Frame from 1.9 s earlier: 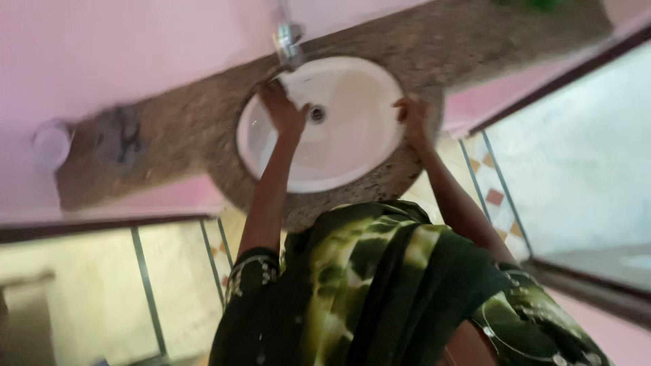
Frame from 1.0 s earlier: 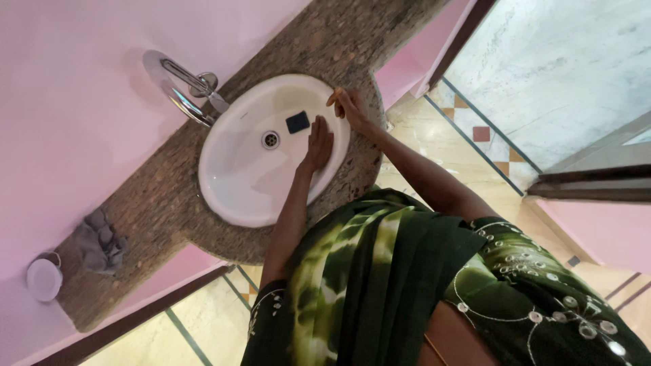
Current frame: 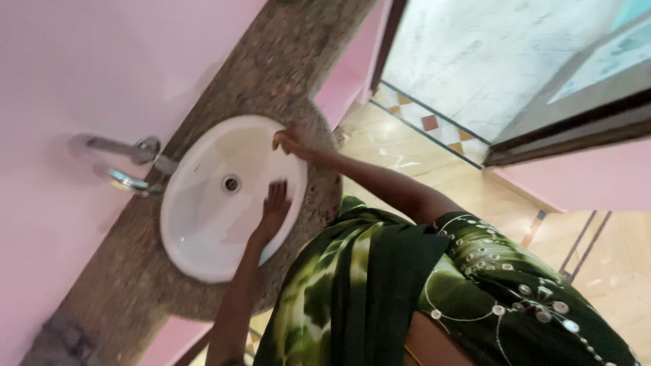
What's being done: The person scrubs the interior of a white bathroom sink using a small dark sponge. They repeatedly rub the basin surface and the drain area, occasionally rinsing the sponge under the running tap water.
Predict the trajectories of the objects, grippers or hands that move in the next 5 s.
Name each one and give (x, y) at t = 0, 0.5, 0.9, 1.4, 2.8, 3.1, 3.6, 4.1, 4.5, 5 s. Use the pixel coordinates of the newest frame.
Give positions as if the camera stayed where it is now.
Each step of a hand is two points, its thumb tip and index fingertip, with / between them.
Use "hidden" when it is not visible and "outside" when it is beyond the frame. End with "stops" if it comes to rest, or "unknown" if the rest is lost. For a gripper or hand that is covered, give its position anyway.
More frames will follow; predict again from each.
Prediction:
small dark sponge: (278, 188) (213, 223) (284, 161) (221, 181) (215, 200) (204, 201) (185, 202) (189, 187) (194, 183) (192, 191)
left hand: (290, 204)/(283, 184) (246, 224)/(220, 210) (298, 168)/(284, 151) (249, 185)/(226, 168) (221, 185)/(220, 183) (185, 185)/(181, 186) (229, 181)/(198, 188) (231, 173)/(205, 168) (233, 179)/(211, 173) (236, 173)/(213, 163)
right hand: (279, 136)/(279, 148) (278, 138)/(279, 152) (279, 140)/(280, 153) (273, 138)/(276, 150) (243, 128)/(252, 138) (241, 127)/(250, 138) (236, 127)/(244, 138) (237, 127)/(246, 138) (239, 121)/(247, 133) (243, 123)/(250, 135)

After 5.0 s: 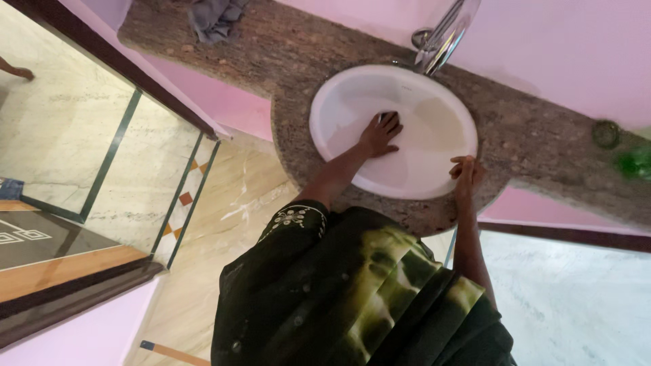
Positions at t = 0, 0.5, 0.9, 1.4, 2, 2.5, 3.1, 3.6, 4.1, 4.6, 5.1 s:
small dark sponge: (389, 120) (385, 126) (350, 103) (393, 178) (321, 148) (338, 87) (463, 113) (434, 192) (318, 135) (335, 85) (430, 86)
left hand: (397, 149)/(401, 125) (390, 145)/(391, 123) (362, 134)/(360, 100) (414, 204)/(405, 184) (353, 170)/(322, 138) (364, 114)/(343, 78) (466, 143)/(471, 108) (429, 215)/(442, 192) (344, 157)/(326, 128) (360, 114)/(341, 77) (445, 121)/(438, 86)
right hand: (471, 156)/(453, 160) (470, 151)/(452, 156) (470, 151)/(452, 159) (458, 147)/(443, 156) (463, 154)/(447, 162) (465, 158)/(451, 164) (508, 167)/(481, 165) (519, 174)/(491, 171) (511, 168)/(483, 162) (506, 168)/(477, 165) (504, 164)/(475, 161)

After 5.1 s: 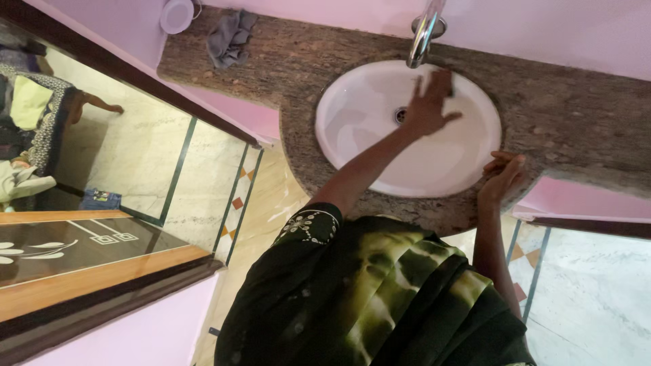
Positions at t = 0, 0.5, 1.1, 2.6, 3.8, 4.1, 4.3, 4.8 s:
small dark sponge: (440, 82) (414, 81) (381, 163) (466, 122) (333, 119) (398, 159) (443, 164) (366, 102)
left hand: (460, 117)/(450, 81) (412, 117)/(424, 81) (401, 178)/(391, 159) (478, 123)/(458, 106) (350, 150)/(342, 121) (420, 175)/(395, 164) (451, 177)/(454, 158) (368, 132)/(376, 105)
right hand: (525, 159)/(494, 157) (526, 163)/(496, 159) (518, 158)/(488, 156) (512, 158)/(484, 155) (504, 150)/(477, 151) (500, 146)/(474, 149) (501, 148)/(476, 150) (508, 145)/(483, 148)

